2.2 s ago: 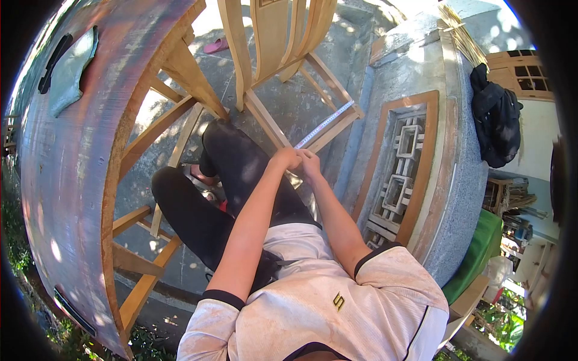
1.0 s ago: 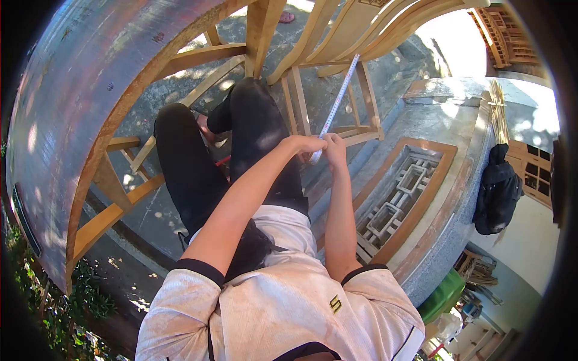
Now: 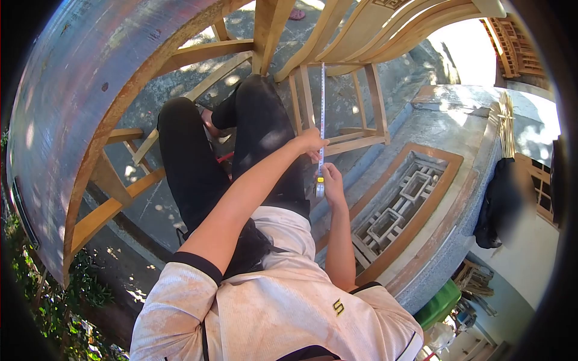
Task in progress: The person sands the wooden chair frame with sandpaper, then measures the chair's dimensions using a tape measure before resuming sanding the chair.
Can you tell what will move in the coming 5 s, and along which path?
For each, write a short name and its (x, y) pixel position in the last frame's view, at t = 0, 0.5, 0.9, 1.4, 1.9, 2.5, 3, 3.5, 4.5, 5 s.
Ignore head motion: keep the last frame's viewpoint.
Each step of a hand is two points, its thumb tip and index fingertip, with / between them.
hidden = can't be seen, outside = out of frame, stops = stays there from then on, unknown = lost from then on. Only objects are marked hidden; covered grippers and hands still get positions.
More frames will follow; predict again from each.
yellow and silver tape measure: (320, 186) (320, 180) (322, 169) (325, 172) (336, 210) (330, 210) stops
left hand: (328, 143)/(322, 148) (324, 135)/(319, 141) (321, 124)/(320, 128) (319, 119)/(317, 124) (320, 120)/(317, 123) (321, 122)/(314, 107) (315, 136)/(320, 118) (309, 143)/(310, 140) stops
right hand: (322, 166)/(318, 168) (322, 160)/(319, 163) (325, 150)/(320, 153) (325, 155)/(320, 159) (334, 193)/(329, 195) (332, 193)/(327, 195) (331, 193)/(325, 195) stops

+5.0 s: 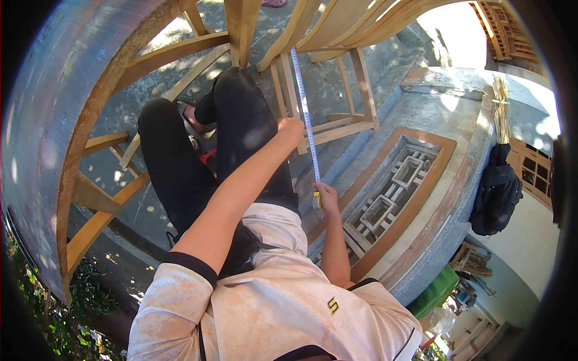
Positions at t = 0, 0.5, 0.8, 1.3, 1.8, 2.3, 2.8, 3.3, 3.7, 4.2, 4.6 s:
yellow and silver tape measure: (317, 199) (330, 201) (334, 207) (336, 214) (334, 204) (333, 202) (333, 192) (339, 190) (342, 188) (348, 190) (346, 190)
right hand: (317, 182)/(312, 185) (330, 184)/(324, 186) (332, 191)/(327, 194) (334, 197)/(329, 198) (334, 187)/(329, 189) (334, 186)/(328, 187) (334, 175)/(328, 177) (340, 175)/(334, 175) (344, 173)/(338, 174) (351, 175)/(345, 178) (350, 175)/(345, 178)

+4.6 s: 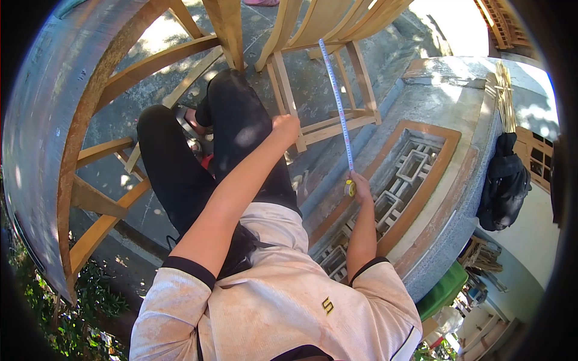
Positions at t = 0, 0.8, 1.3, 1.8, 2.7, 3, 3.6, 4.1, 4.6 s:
yellow and silver tape measure: (350, 187) (349, 186) (346, 187) (344, 191) (334, 199) (325, 218) (350, 146) (323, 114) (313, 112)
left hand: (290, 136)/(289, 130) (293, 135)/(290, 129) (299, 135)/(291, 130) (305, 137)/(295, 134) (306, 136)/(296, 133) (307, 136)/(297, 133) (358, 163)/(355, 136) (340, 118)/(327, 104) (332, 116)/(318, 123)
right hand: (353, 171)/(347, 175) (351, 171)/(346, 175) (348, 171)/(343, 175) (345, 175)/(341, 180) (337, 182)/(332, 187) (327, 201)/(323, 207) (366, 131)/(355, 134) (347, 97)/(334, 94) (341, 91)/(337, 91)

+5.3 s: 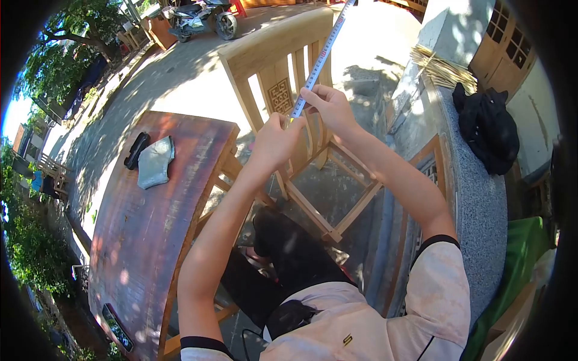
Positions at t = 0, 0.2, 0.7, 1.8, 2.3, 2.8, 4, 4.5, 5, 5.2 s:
yellow and silver tape measure: (291, 122) (291, 115) (251, 137) (194, 160) (192, 173) (175, 165) (165, 148) (163, 145) (181, 151) (174, 142)
left hand: (299, 119)/(289, 125) (299, 115)/(289, 121) (250, 133)/(249, 144) (190, 158)/(186, 171) (193, 155)/(198, 171) (178, 144)/(184, 159) (164, 133)/(168, 147) (161, 129)/(165, 142) (181, 135)/(183, 153) (176, 127)/(178, 144)
right hand: (303, 91)/(300, 98) (305, 90)/(303, 99) (288, 89)/(288, 97) (233, 113)/(232, 123) (240, 112)/(238, 121) (234, 106)/(233, 115) (221, 89)/(220, 99) (223, 77)/(213, 89) (220, 83)/(208, 91) (226, 83)/(214, 92)

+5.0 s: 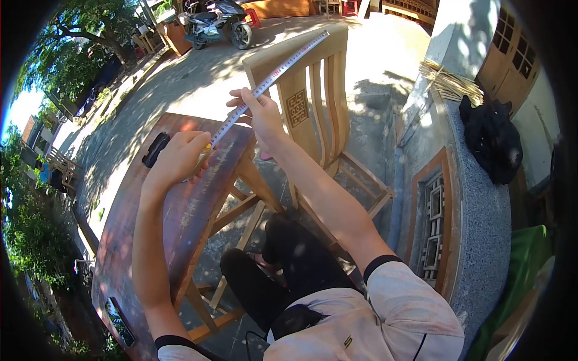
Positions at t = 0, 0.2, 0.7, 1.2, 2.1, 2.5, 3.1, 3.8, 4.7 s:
yellow and silver tape measure: (205, 151) (200, 142) (227, 102) (230, 109) (252, 98) (248, 95) (251, 96) (242, 88) (244, 86)
left hand: (207, 135)/(207, 153) (204, 127)/(203, 144) (231, 90)/(225, 107) (235, 94)/(232, 111) (250, 93)/(243, 107) (244, 93)/(239, 106) (246, 96)/(241, 108) (238, 87)/(227, 98) (238, 87)/(228, 93)
right hand: (245, 90)/(233, 96) (251, 90)/(238, 98) (272, 63)/(261, 71) (282, 65)/(277, 74) (329, 35)/(343, 32) (337, 40)/(348, 32) (338, 44)/(349, 36) (354, 42)/(363, 33) (354, 41)/(355, 34)

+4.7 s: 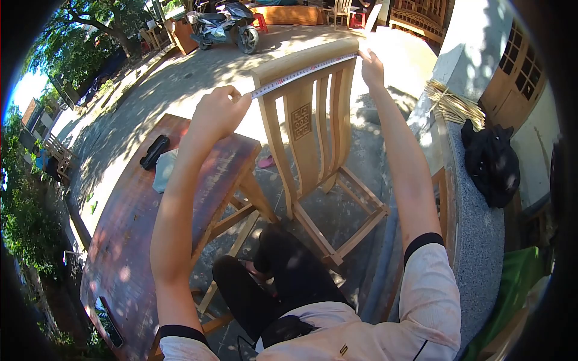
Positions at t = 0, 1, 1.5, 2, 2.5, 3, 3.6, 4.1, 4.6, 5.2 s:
yellow and silver tape measure: (250, 96) (341, 168) (330, 204) (326, 207) (319, 208) (304, 199) (299, 191) (304, 201) (302, 200) (296, 195)
left hand: (246, 98)/(235, 102) (337, 158)/(342, 167) (326, 200)/(329, 198) (334, 204)/(319, 195) (326, 115)/(308, 106) (276, 69)/(263, 72) (272, 65)/(269, 62) stops
right hand: (364, 58)/(365, 51) (336, 121)/(330, 118) (328, 188)/(316, 194) (331, 191)/(322, 199) (316, 187)/(309, 196) (293, 180)/(291, 185) (291, 179)/(291, 184) (298, 205)/(301, 203) (297, 203)/(302, 200) (296, 197)/(298, 197)

